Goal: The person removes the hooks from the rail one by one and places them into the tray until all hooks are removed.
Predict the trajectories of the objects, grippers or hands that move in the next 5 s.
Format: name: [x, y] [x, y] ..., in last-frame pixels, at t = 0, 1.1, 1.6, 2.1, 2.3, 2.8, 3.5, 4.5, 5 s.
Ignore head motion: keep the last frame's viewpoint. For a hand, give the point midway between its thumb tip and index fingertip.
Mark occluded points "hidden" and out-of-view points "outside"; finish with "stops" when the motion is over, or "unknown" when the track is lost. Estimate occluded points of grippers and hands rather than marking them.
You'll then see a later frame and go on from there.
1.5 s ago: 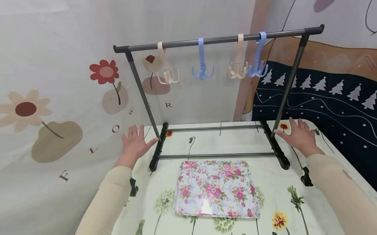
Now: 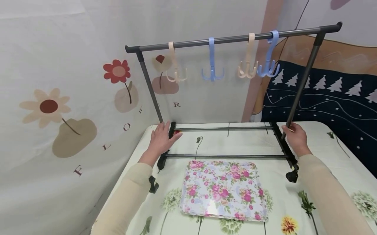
beige plastic four-prong hook: [175, 65] [175, 65] [175, 65] [175, 65] [175, 65] [175, 65] [175, 65] [174, 63] [171, 56]

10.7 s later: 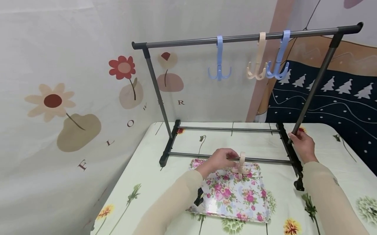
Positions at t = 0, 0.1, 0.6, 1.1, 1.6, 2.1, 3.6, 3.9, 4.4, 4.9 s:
left hand: [234, 162] [231, 158] [222, 141] [221, 139] [222, 133] [217, 117] [203, 71] [206, 62] [212, 52] [214, 50]

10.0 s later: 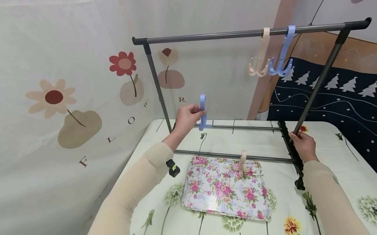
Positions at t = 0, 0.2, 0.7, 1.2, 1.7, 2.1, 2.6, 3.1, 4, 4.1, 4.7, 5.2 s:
blue plastic four-prong hook: [203, 113] [202, 121] [202, 134] [205, 147] [209, 156] [210, 158] [212, 161] stops
left hand: [200, 112] [198, 119] [198, 133] [202, 146] [206, 155] [207, 157] [208, 160] [203, 159] [181, 133] [179, 131] [168, 121] [159, 114]

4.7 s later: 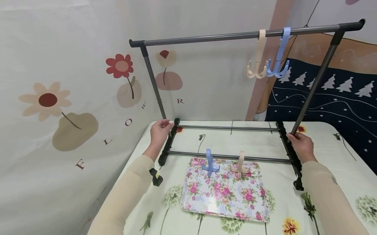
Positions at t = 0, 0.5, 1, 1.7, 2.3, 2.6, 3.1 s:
left hand: [166, 122] [157, 116] [156, 110] stops
right hand: [284, 135] [285, 135] [291, 135] [284, 115] [292, 76] [292, 60] [281, 48]

